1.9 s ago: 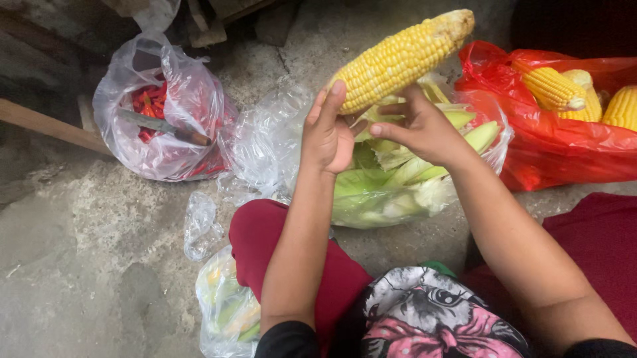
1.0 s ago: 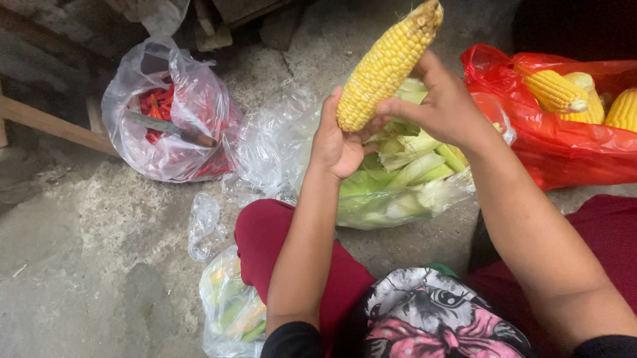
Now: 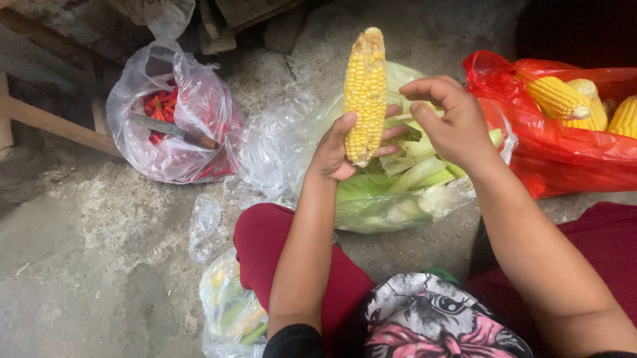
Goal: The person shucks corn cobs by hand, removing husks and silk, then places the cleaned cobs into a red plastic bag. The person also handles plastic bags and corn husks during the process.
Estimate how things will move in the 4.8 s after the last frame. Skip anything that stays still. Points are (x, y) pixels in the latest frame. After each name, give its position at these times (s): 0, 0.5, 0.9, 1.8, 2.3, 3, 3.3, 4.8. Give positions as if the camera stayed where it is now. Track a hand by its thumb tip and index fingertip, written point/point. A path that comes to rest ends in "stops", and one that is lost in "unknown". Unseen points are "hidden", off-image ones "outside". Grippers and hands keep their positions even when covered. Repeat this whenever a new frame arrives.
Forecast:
shucked yellow corn cob: (365, 96) (364, 105) (357, 108) (377, 128) (365, 126) (382, 133) (378, 129) (379, 123)
left hand: (350, 115)/(381, 98) (347, 117)/(376, 113) (333, 105)/(376, 108) (374, 122)/(388, 110) (340, 111)/(378, 111) (378, 130)/(376, 114) (376, 126)/(376, 111) (376, 118)/(372, 109)
right hand: (406, 107)/(403, 93) (421, 106)/(413, 109) (413, 136)/(420, 113) (406, 101)/(411, 76) (424, 114)/(432, 111) (415, 120)/(415, 124) (403, 135)/(406, 116) (400, 132)/(403, 122)

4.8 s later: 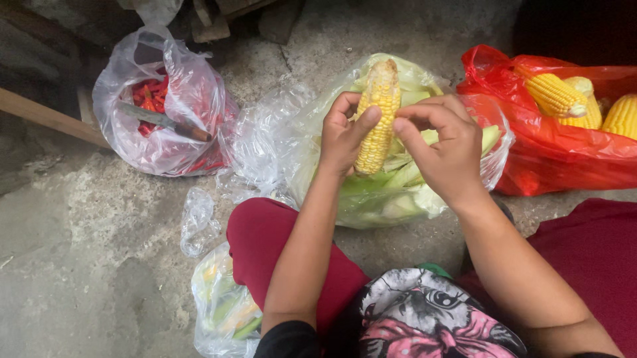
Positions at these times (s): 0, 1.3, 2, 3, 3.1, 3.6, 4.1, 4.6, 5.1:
shucked yellow corn cob: (378, 116) (365, 125) (366, 127) (391, 133) (381, 121) (427, 108) (418, 109) (480, 61) outside
left hand: (376, 111)/(371, 102) (331, 96)/(379, 99) (324, 96)/(386, 99) (371, 111)/(385, 107) (348, 107)/(371, 107) (354, 99)/(333, 65) (380, 109)/(377, 111) (424, 147)/(409, 140) (472, 107)/(476, 55)
right hand: (401, 126)/(404, 116) (418, 124)/(427, 123) (414, 127)/(423, 119) (406, 129)/(438, 79) (380, 161)/(409, 99) (423, 137)/(414, 103) (408, 140)/(421, 101) (458, 107)/(454, 82) (584, 66)/(627, 42)

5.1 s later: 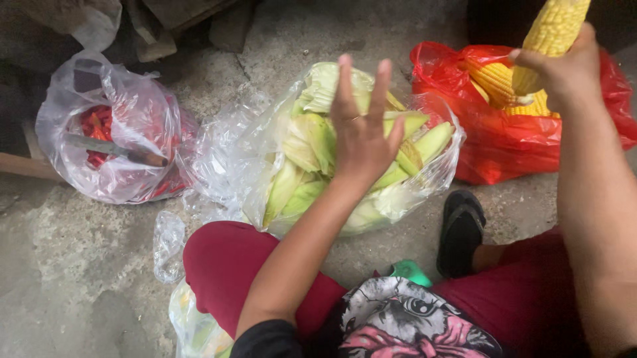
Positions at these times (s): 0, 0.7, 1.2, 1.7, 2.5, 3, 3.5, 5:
shucked yellow corn cob: (550, 38) (479, 86) (459, 113) stops
translucent white plastic bag: (197, 323) (197, 323) (197, 323) (197, 323) (241, 306) (238, 323) (204, 356) outside
corn ear in pale husk with exposed kernels: hidden hidden hidden hidden hidden hidden (203, 350) (263, 165)
corn ear in green husk: hidden hidden hidden hidden hidden hidden (232, 336) (270, 216)
clear plastic wrapper: hidden hidden hidden hidden hidden hidden (214, 342) (275, 147)
left hand: (403, 114)/(382, 70) (447, 112)/(448, 113) (435, 106)/(455, 77) (126, 288)/(118, 285) (239, 281)/(231, 277) (247, 283)/(229, 278) (215, 354)/(181, 357) (276, 170)/(218, 104)
right hand: (516, 53)/(552, 25) (456, 113)/(478, 99) (470, 110)/(487, 113) (379, 123)/(385, 125) (348, 154)/(355, 159) unknown

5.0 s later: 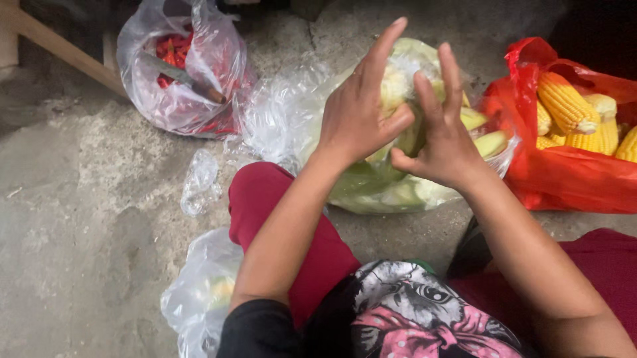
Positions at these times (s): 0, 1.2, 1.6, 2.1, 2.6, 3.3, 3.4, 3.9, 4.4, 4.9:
translucent white plastic bag: (202, 293) (202, 293) (202, 293) (202, 293) (202, 293) (202, 293) (202, 293) (202, 293) (202, 293) (196, 218)
corn ear in pale husk with exposed kernels: (390, 99) (390, 118) (375, 125) (373, 126) (384, 168) (403, 116) (391, 120) (376, 141) (381, 99) (377, 140)
corn ear in green husk: (410, 134) (408, 150) (399, 154) (404, 138) (457, 138) stops
clear plastic wrapper: (410, 85) (417, 117) (415, 111) (403, 101) (391, 110) (321, 83) (300, 67) (259, 127) (257, 154) (257, 154)
corn ear in husk with exposed kernels: hidden hidden hidden hidden hidden hidden hidden hidden (244, 291) (240, 224)
corn ear in green husk: hidden hidden hidden hidden hidden hidden hidden hidden (233, 277) (251, 261)
left hand: (398, 109)/(385, 26) (376, 86)/(391, 91) (399, 97)/(394, 84) (379, 84)/(368, 81) (375, 96)/(383, 95) (308, 66)/(302, 51) (272, 54)/(266, 43) (255, 126)/(247, 118) (258, 309)/(261, 314) (184, 187)/(203, 187)
right hand: (396, 148)/(419, 79) (433, 103)/(425, 96) (438, 101)/(434, 98) (434, 103)/(437, 92) (394, 137)/(409, 107) (377, 152)/(407, 104) (374, 154)/(397, 107) (382, 161)/(377, 137) (368, 118)/(376, 84) (379, 150)/(378, 129)

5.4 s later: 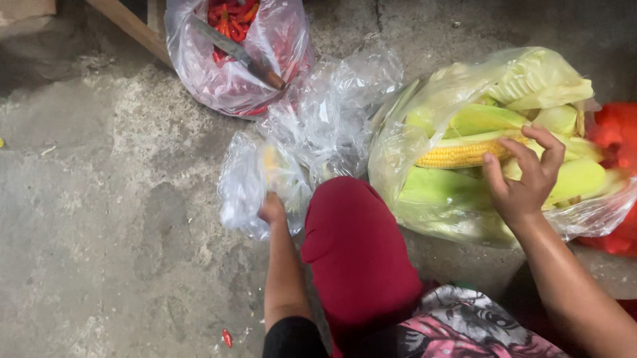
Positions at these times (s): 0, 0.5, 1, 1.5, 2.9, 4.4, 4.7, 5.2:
translucent white plastic bag: (261, 184) (256, 185) (248, 185) (281, 162) (287, 187) stops
corn ear in husk with exposed kernels: (271, 164) (274, 169) (280, 172) (267, 220) (500, 97) (434, 123) (424, 121) (419, 135)
corn ear in green husk: hidden hidden hidden hidden (525, 162) (492, 114) (476, 121) (467, 151)
clear plastic wrapper: hidden hidden hidden hidden (523, 97) (461, 71) (444, 73) (442, 89)
left hand: (272, 186)/(260, 186) (279, 180)/(273, 181) (276, 185)/(272, 169) (261, 228)/(264, 200) (522, 105)/(517, 58) (449, 87)/(422, 62) (432, 74)/(395, 56) (432, 83)/(420, 71)
right hand: (487, 155)/(502, 147) (582, 166)/(589, 161) (322, 192)/(305, 175) (320, 142)/(315, 134) (491, 159)/(557, 72) (473, 161)/(501, 113) (442, 174)/(472, 155) (512, 149)/(514, 163)

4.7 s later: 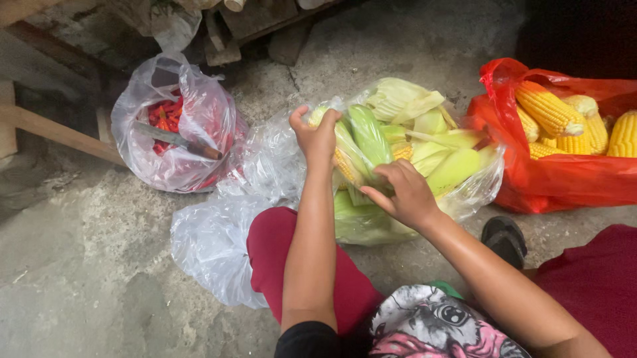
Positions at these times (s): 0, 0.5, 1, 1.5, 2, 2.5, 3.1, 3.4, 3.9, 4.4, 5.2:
translucent white plastic bag: (216, 247) (216, 247) (216, 247) (216, 247) (216, 247) (216, 247) (216, 247) (216, 247) (216, 247) (216, 247) (191, 227)
corn ear in husk with exposed kernels: (340, 151) (351, 162) (369, 160) (393, 172) (412, 122) (423, 146) (377, 132) (384, 146) (372, 152) (379, 160) (379, 160)
corn ear in green husk: (371, 142) (386, 165) (395, 150) (362, 199) (410, 144) stops
clear plastic wrapper: (340, 111) (354, 122) (374, 121) (381, 143) (388, 129) (358, 151) (386, 159) (361, 151) (268, 160) (271, 90) (292, 160)
left hand: (336, 114)/(306, 107) (341, 119)/(333, 112) (371, 119)/(360, 115) (371, 147)/(368, 129) (369, 127)/(368, 115) (350, 136)/(342, 134) (383, 141)/(392, 117) (364, 134)/(371, 95) (253, 166)/(225, 110) (206, 207)/(176, 174) (172, 241)/(166, 241)
right hand: (365, 191)/(378, 169) (424, 153)/(431, 163) (380, 177)/(395, 144) (382, 173)/(406, 136) (420, 154)/(414, 136) (428, 144)/(443, 123) (387, 184)/(400, 153) (372, 191)/(377, 164) (384, 170)/(390, 125) (285, 109)/(277, 105) (283, 213)/(277, 171)

